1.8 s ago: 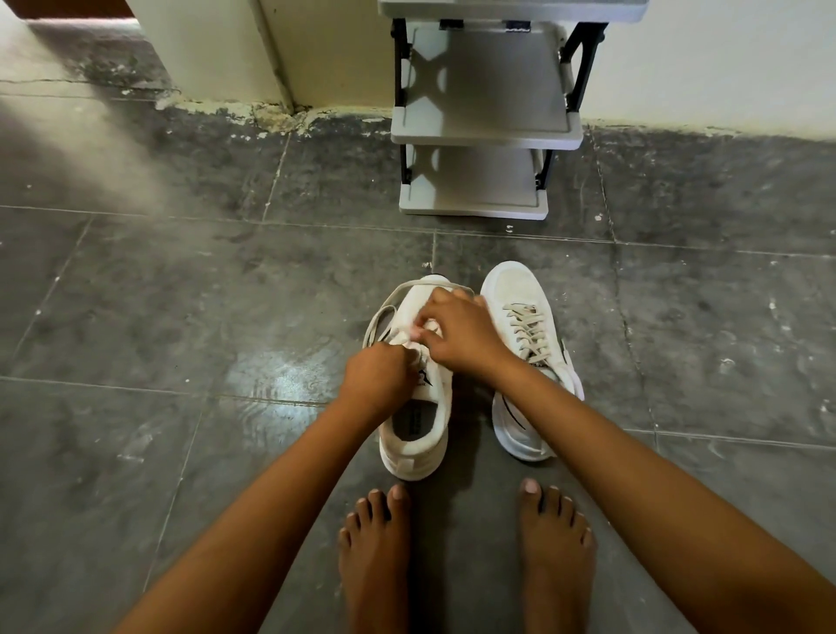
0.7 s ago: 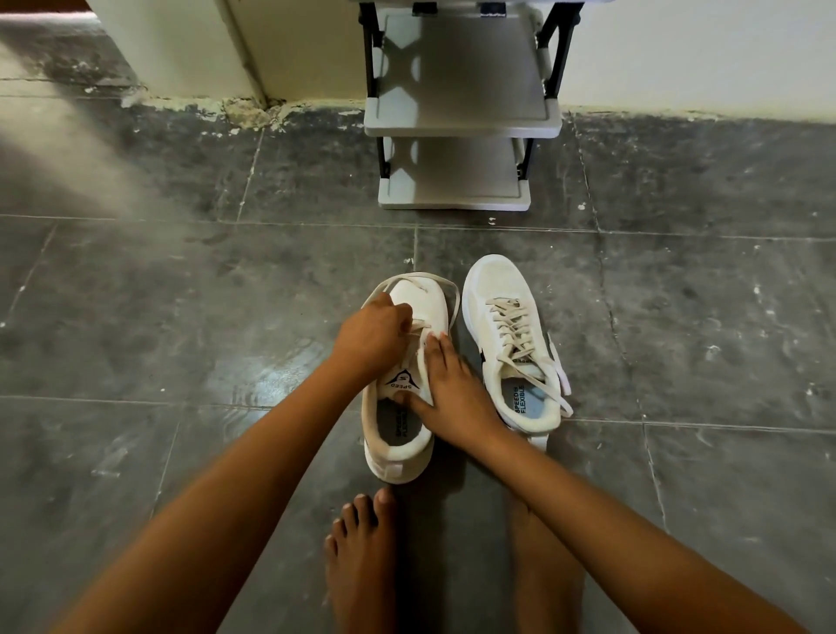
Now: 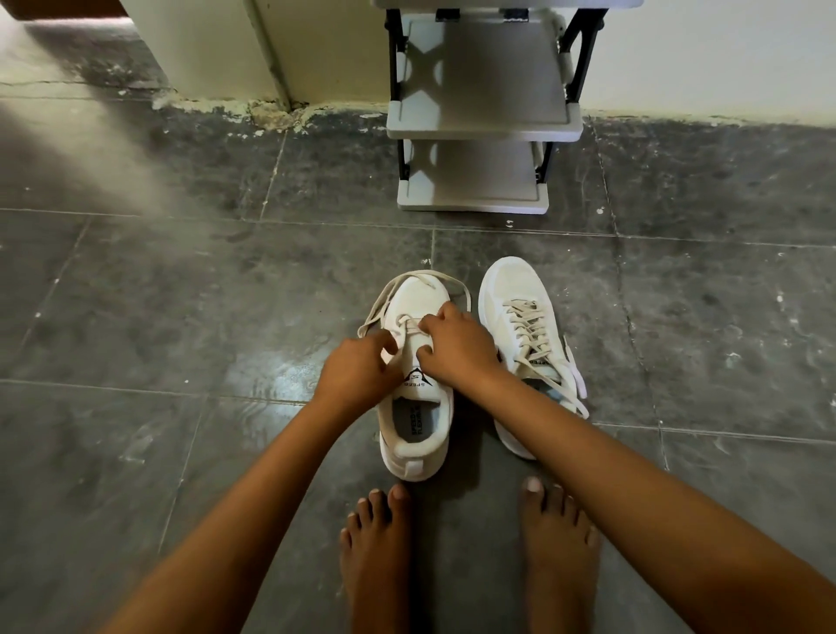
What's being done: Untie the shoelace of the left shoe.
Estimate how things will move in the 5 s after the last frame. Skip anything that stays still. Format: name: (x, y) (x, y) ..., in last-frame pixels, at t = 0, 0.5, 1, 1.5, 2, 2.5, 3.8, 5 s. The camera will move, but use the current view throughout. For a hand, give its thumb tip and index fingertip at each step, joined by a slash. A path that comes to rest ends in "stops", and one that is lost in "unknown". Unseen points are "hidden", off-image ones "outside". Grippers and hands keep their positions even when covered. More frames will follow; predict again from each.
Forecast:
off-white shoelace: (402, 314) (401, 312) (398, 316) (389, 319) (385, 316) (385, 305) (374, 313) (408, 313)
left hand: (400, 361)/(394, 345) (409, 351)/(401, 348) (404, 351)/(399, 354) (405, 353)/(398, 365) (399, 349)/(400, 344) (409, 348)/(405, 346) (404, 351)/(406, 349) (402, 322)/(405, 315)
right hand: (422, 343)/(423, 316) (401, 317)/(403, 323) (410, 317)/(413, 315) (425, 324)/(420, 318) (419, 333)/(423, 317) (398, 299)/(400, 301) (378, 291)/(381, 303) (419, 375)/(435, 312)

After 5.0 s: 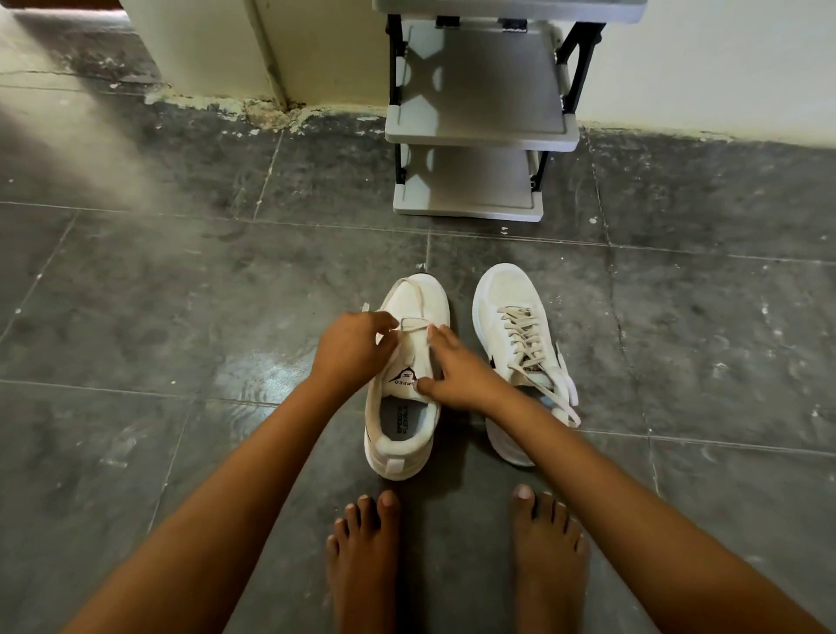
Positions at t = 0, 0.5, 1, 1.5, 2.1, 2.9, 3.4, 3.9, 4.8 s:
off-white shoelace: (402, 318) (419, 315) (416, 315) (410, 317) (410, 315) (424, 308) (419, 307) (425, 306) (439, 312)
left hand: (397, 326)/(399, 319) (429, 332)/(421, 333) (404, 309)/(407, 309) (392, 315)/(394, 324) (397, 326)/(399, 329) (414, 302)/(416, 307) (407, 325)/(403, 323) (408, 327)/(409, 311) (421, 319)/(420, 324)
right hand: (413, 380)/(430, 317) (412, 393)/(433, 329) (411, 391)/(429, 329) (421, 389)/(431, 329) (416, 384)/(432, 331) (407, 375)/(423, 336) stops

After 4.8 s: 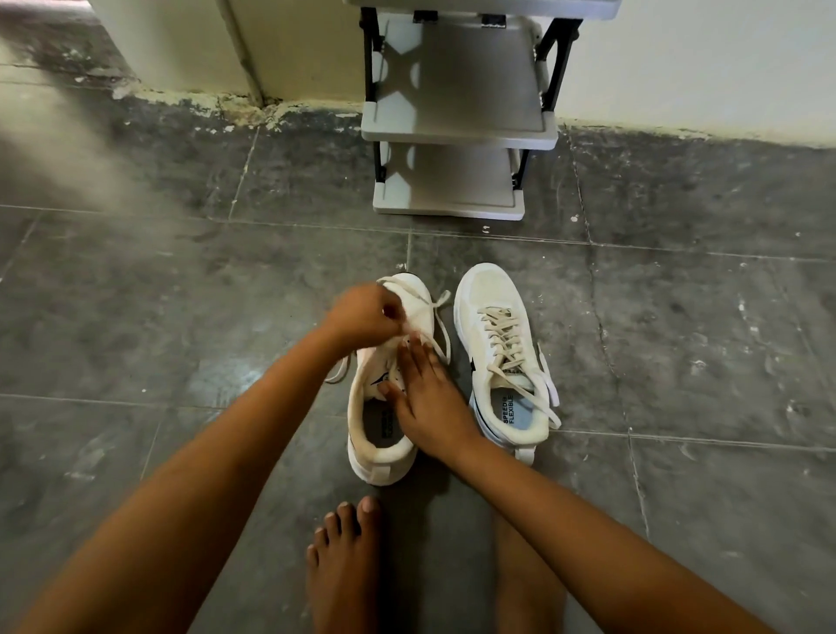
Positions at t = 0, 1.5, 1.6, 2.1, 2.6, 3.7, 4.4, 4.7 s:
off-white shoelace: (418, 314) (429, 289) (421, 300) (427, 308) (428, 311) (418, 315) (419, 311) (435, 312)
left hand: (400, 321)/(399, 326) (396, 282)/(397, 277) (384, 310)/(388, 300) (397, 335)/(389, 330) (382, 316)/(377, 320) (381, 328)/(385, 319) (378, 329)/(376, 325) (423, 322)/(423, 327)

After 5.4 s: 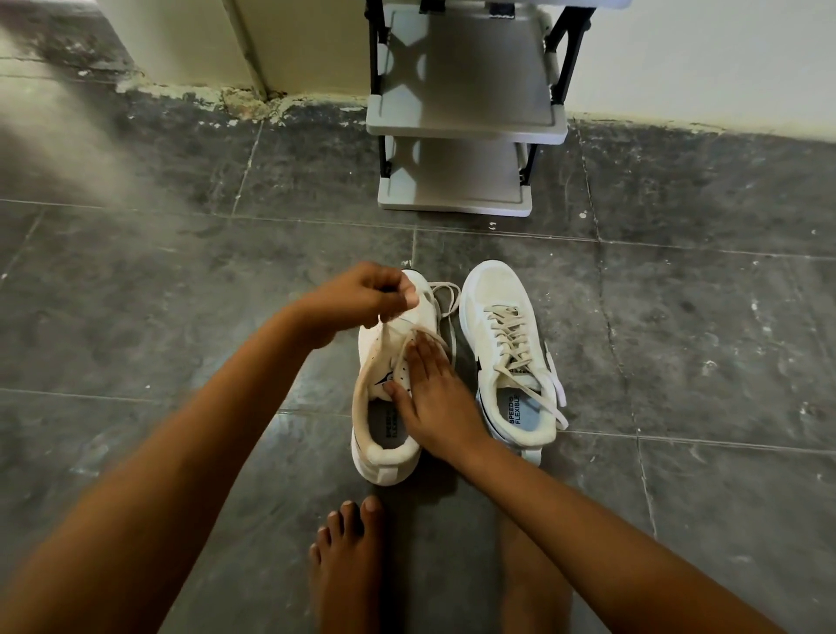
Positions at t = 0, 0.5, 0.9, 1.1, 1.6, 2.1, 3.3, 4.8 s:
left hand: (416, 300)/(415, 308) (388, 318)/(379, 317) (407, 297)/(395, 293) (391, 325)/(387, 315) (418, 306)/(410, 285) (404, 321)/(407, 328) (430, 320)/(418, 333) (378, 349)/(385, 332)
right hand: (385, 381)/(409, 332) (384, 380)/(408, 335) (389, 381)/(409, 332) (386, 381)/(407, 335) (386, 380)/(409, 333) (387, 377)/(408, 337) (386, 382)/(405, 338) (442, 309)/(435, 310)

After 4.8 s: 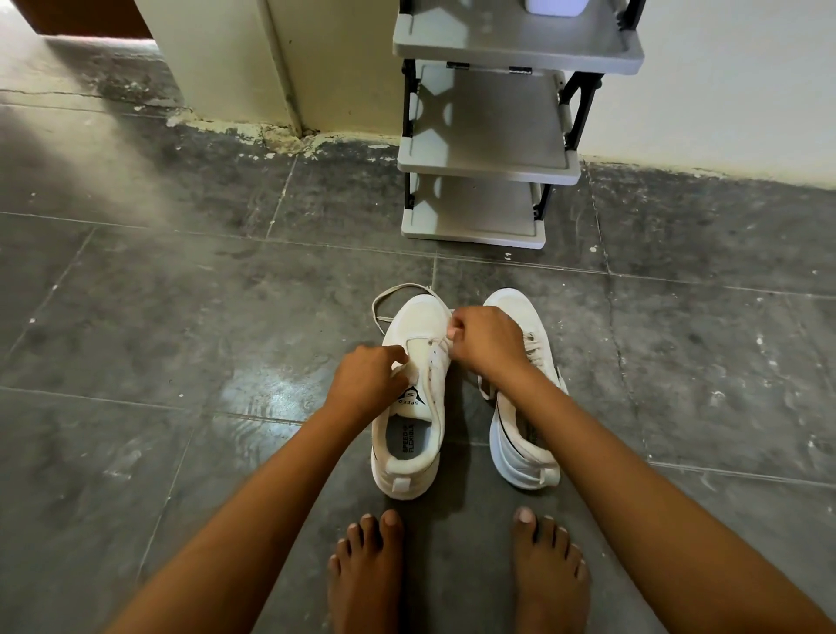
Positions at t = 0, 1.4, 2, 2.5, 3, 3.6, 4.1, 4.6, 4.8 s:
off-white shoelace: (447, 329) (448, 335) (436, 296) (448, 339) (455, 297) (454, 346) (449, 329) (450, 329) (460, 355)
right hand: (463, 331)/(457, 332) (468, 341)/(471, 325) (446, 209)/(448, 240) (435, 332)/(463, 358) (459, 249)/(440, 256) (442, 323)/(450, 326) (465, 369)/(461, 372) (461, 365)/(461, 367) (458, 341)/(464, 342)

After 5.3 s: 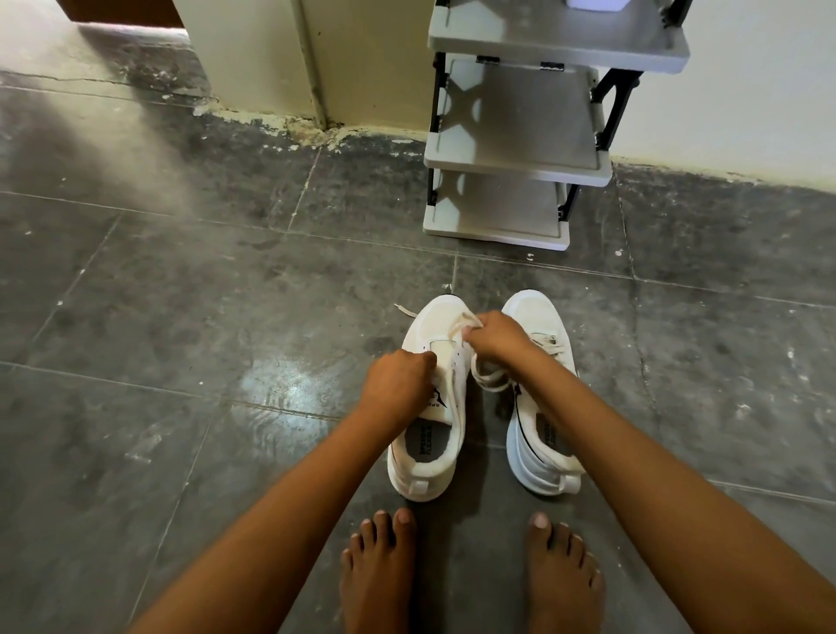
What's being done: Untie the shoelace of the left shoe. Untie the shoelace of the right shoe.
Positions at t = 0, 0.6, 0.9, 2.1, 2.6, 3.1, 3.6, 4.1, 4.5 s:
off-white shoelace: (475, 344) (470, 320) (458, 343) (558, 286) outside outside (732, 379) (767, 388) (767, 388)
left hand: (426, 367)/(425, 362) (426, 367)/(424, 364) (425, 366)/(423, 363) (457, 348)/(449, 335) (788, 338)/(790, 337) (751, 342)/(748, 339) (678, 344)/(679, 345) (596, 350)/(600, 344) (538, 388)/(538, 377)
right hand: (468, 329)/(470, 330) (451, 304)/(455, 303) (458, 348)/(471, 346) (558, 251)/(565, 259) outside outside (726, 361)/(719, 361) (731, 375)/(727, 355) (585, 410)/(588, 376)

